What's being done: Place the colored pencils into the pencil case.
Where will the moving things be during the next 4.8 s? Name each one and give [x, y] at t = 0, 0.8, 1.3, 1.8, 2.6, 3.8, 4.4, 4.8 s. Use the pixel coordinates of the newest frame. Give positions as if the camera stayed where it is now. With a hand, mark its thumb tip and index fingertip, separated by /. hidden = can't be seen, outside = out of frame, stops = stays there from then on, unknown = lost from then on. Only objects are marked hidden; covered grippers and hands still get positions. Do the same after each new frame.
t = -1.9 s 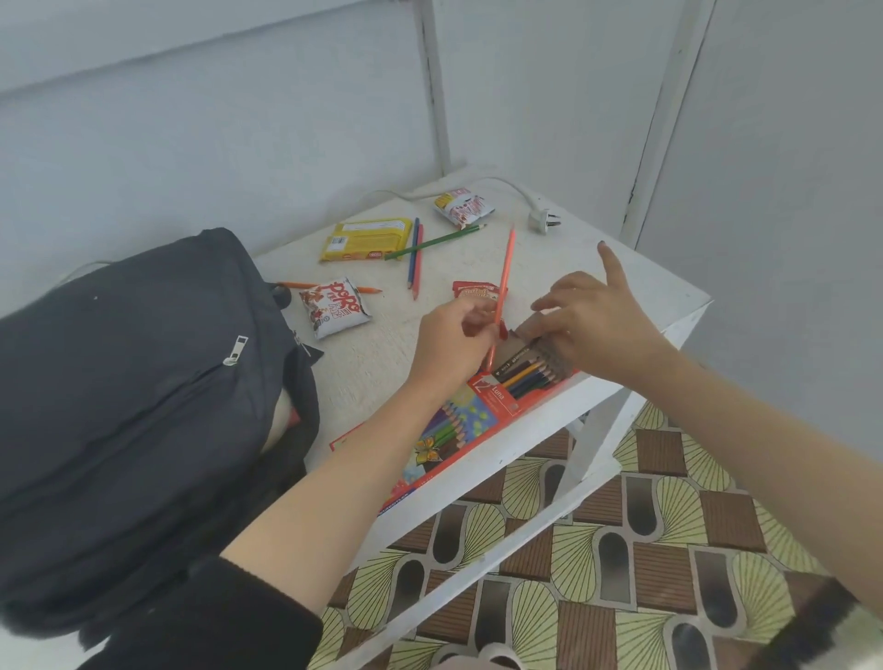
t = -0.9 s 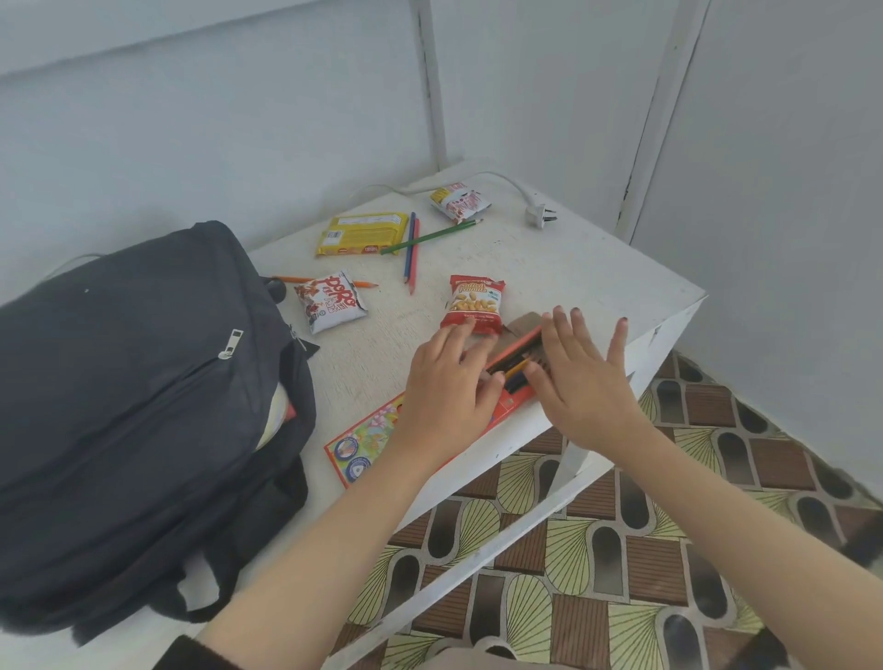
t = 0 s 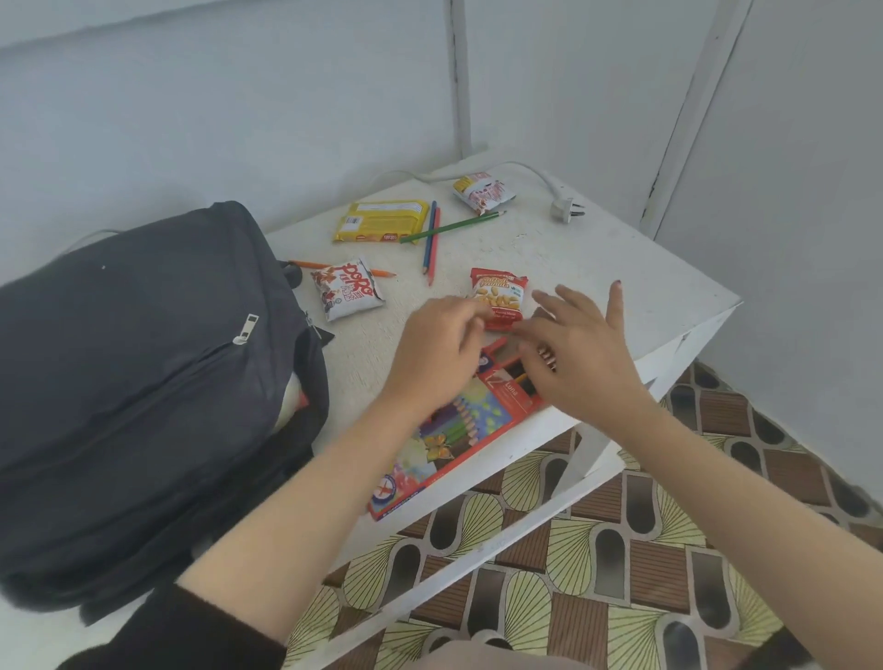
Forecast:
red colored pencil box: [462, 421] [456, 417] [456, 417] [456, 417] [456, 417] [456, 417] [452, 404] [448, 403]
orange pencil: [342, 268] [337, 263] [412, 249] [479, 173] [524, 283] [526, 335] [509, 352] [506, 351]
pink-red pencil: [435, 247] [435, 231] [460, 241] [559, 294] [560, 312] [535, 347] [520, 361] [514, 363]
left hand: [475, 316]/[490, 313] [372, 271]/[380, 262] [402, 239]/[410, 241] [475, 177]/[476, 168] [534, 228]/[536, 210] [523, 334]/[549, 311] [538, 415]/[496, 344] [525, 402]/[502, 345]
right hand: [526, 340]/[514, 334] [448, 266]/[457, 274] [504, 234]/[500, 237] [627, 213]/[620, 211] [586, 270]/[619, 238] [570, 335]/[576, 319] [555, 347]/[541, 323] [540, 332]/[520, 343]

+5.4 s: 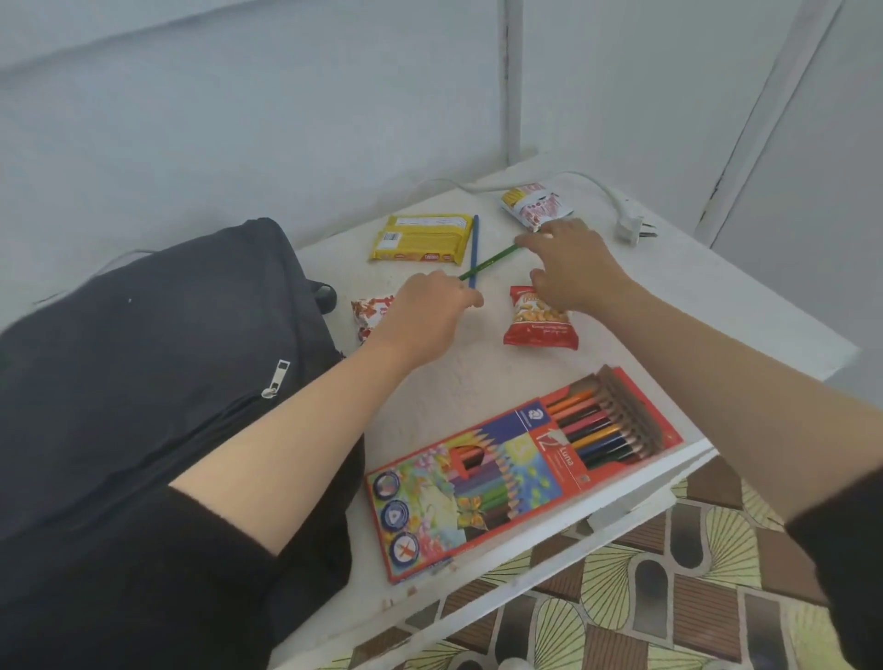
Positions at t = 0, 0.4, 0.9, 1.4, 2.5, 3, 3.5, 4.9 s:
red colored pencil box: [510, 470] [510, 470] [510, 470] [510, 470] [510, 470] [509, 467] [503, 468] [490, 480]
green pencil: [502, 254] [508, 269] [553, 262] [668, 396] [665, 393] [651, 426] [613, 452] [584, 453]
blue pencil: [473, 253] [474, 253] [490, 261] [516, 274] [625, 335] [619, 399] [607, 419] [580, 444]
left hand: [444, 297]/[483, 284] [444, 294]/[474, 286] [497, 270]/[497, 267] [523, 203]/[520, 190] [588, 368]/[612, 313] [578, 410]/[613, 382] [588, 480]/[559, 419] [573, 520]/[539, 440]
right hand: [538, 264]/[519, 230] [522, 253]/[513, 252] [571, 261]/[563, 255] [681, 373]/[649, 372] [684, 384]/[650, 379] [645, 438]/[611, 390] [630, 476]/[613, 391] [626, 480]/[615, 402]

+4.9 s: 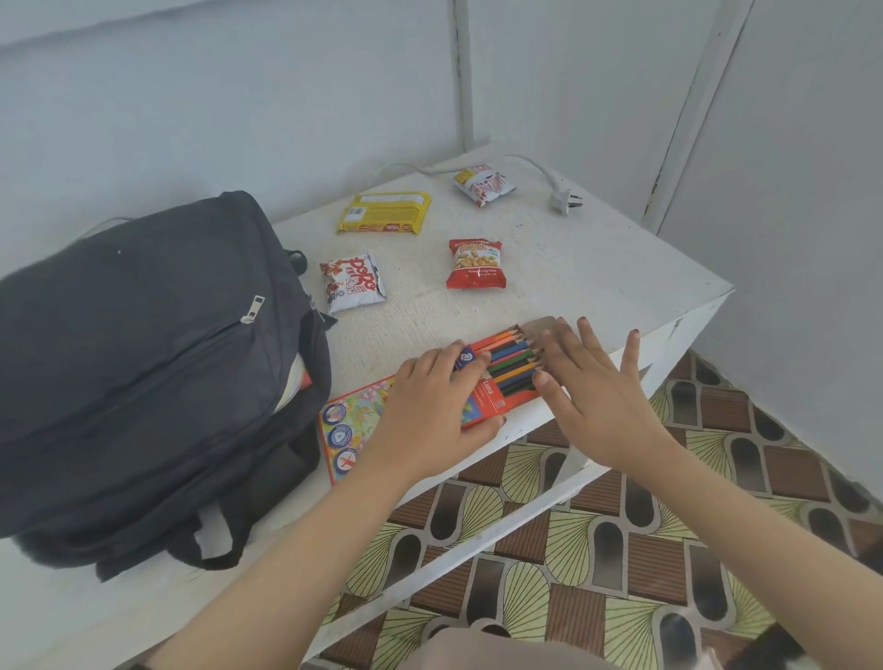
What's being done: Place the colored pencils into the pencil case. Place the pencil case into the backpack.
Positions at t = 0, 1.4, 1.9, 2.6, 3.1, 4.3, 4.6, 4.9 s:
red colored pencil box: [439, 398] [447, 409] [443, 411] [441, 411] [444, 417] [415, 368] [407, 367] [402, 366]
black backpack: [159, 373] [159, 373] [159, 373] [159, 373] [159, 373] [181, 366] [222, 361] [232, 361]
left hand: [501, 414]/[478, 361] [462, 449]/[465, 377] [465, 451]/[469, 381] [470, 452]/[457, 356] [463, 463]/[456, 359] [187, 400]/[183, 331] [163, 419]/[170, 289] [113, 326]/[134, 275]
right hand: [538, 372]/[538, 327] [542, 418]/[517, 373] [538, 442]/[507, 379] [512, 448]/[493, 340] [508, 464]/[476, 355] [399, 431]/[445, 386] [388, 425]/[437, 383] [383, 422]/[435, 384]

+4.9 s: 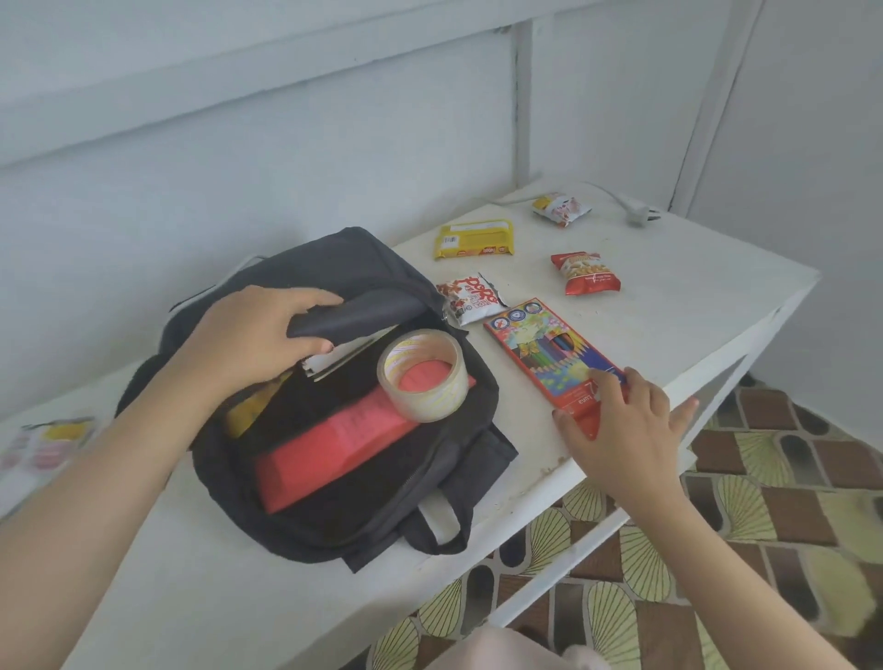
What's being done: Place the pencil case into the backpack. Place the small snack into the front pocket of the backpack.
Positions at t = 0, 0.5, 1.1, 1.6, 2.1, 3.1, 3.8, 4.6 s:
red colored pencil box: [557, 361] [547, 354] [545, 347] [408, 400] [357, 339] [341, 321] [341, 320] hidden
black backpack: [328, 390] [337, 393] [321, 398] [320, 402] [310, 401] [315, 404] [323, 402] [341, 388]
left hand: [332, 336]/[347, 291] [317, 291]/[338, 236] [325, 332]/[348, 271] [313, 279]/[343, 240] [311, 284]/[340, 241] [303, 297]/[327, 261] [305, 293]/[328, 253] [383, 377]/[370, 390]
right hand: [558, 409]/[594, 373] [547, 402]/[589, 371] [541, 382]/[579, 356] [433, 462]/[454, 402] [341, 371]/[383, 327] [292, 366]/[344, 305] [294, 374]/[338, 320] [513, 361]/[506, 346]

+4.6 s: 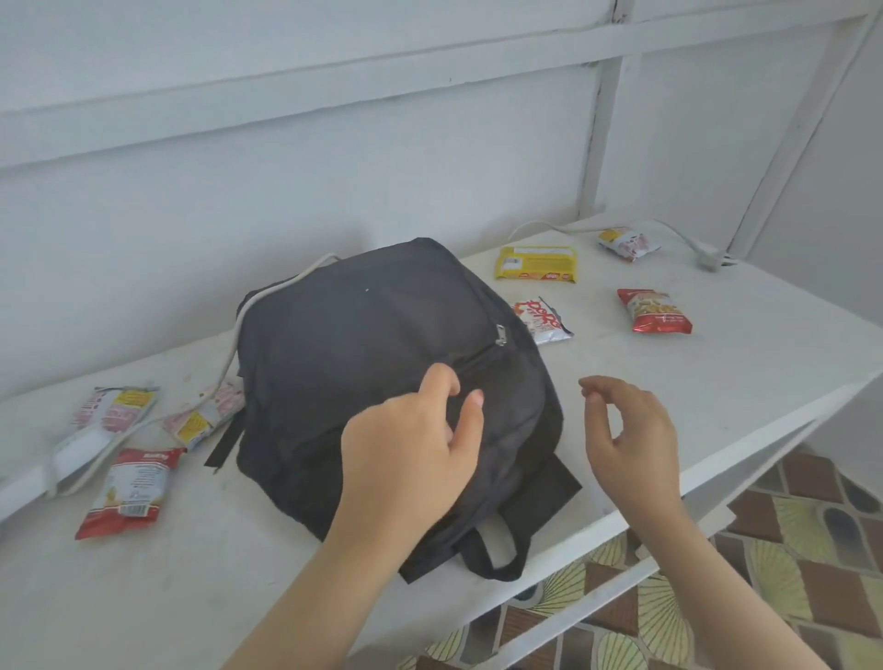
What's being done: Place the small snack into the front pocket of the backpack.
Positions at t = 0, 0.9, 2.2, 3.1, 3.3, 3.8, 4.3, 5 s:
black backpack: [397, 394] [397, 394] [397, 394] [397, 394] [415, 405] [402, 410] [398, 418] [394, 413]
red snack packet: [654, 311] [654, 311] [510, 272] [441, 298] [457, 291] [435, 380] [400, 347] hidden
white Popo snack packet with red lettering: [541, 322] [549, 316] [386, 294] [301, 339] [301, 340] [342, 320] hidden hidden
left hand: [473, 395]/[454, 405] [587, 353]/[563, 309] [406, 316]/[387, 295] [413, 384]/[412, 362] [394, 355]/[397, 361] [381, 294]/[380, 304] [379, 294]/[380, 302] [369, 286]/[366, 294]
right hand: [588, 394]/[579, 377] [674, 348]/[688, 307] [526, 289]/[517, 257] [444, 300]/[445, 280] [465, 292]/[465, 273] [447, 391]/[452, 375] [388, 410]/[403, 346] [370, 352]/[395, 305]

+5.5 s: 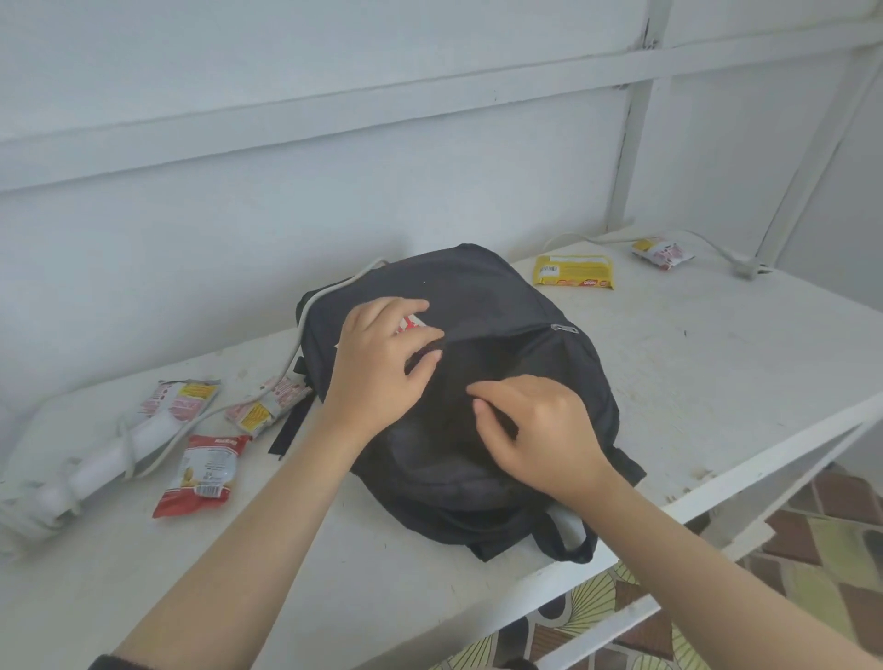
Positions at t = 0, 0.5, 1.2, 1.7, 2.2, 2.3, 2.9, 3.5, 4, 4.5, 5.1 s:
black backpack: [462, 394] [455, 395] [456, 396] [469, 395] [469, 396] [469, 396] [444, 377] stops
white Popo snack packet with red lettering: [403, 326] [382, 348] [473, 361] [430, 348] [421, 332] [424, 319] hidden hidden hidden hidden hidden
yellow wafer packet: [573, 271] [573, 271] [573, 271] [573, 271] [573, 271] [573, 271] [573, 271] [572, 276] [561, 285] [529, 207] [377, 317]
white, pink and yellow snack packet: [661, 251] [661, 251] [661, 251] [661, 251] [661, 251] [661, 251] [661, 251] [663, 254] [660, 263] [595, 242] [486, 281]
left hand: [434, 349]/[436, 336] [399, 421]/[397, 413] [420, 348]/[417, 347] [407, 281]/[402, 291] [407, 290]/[402, 296] [407, 292]/[403, 298] [525, 291]/[554, 284] [582, 272]/[560, 248] [591, 287]/[562, 261] [581, 209]/[545, 183] [420, 328]/[378, 294]
right hand: [477, 398]/[467, 398] [415, 358]/[368, 314] [489, 376]/[488, 349] [444, 374]/[435, 369] [415, 374]/[407, 339] [415, 365]/[406, 326] [616, 329]/[593, 331] [685, 260]/[687, 233] [668, 270]/[686, 259] [615, 250]/[621, 229] [510, 294]/[511, 263]

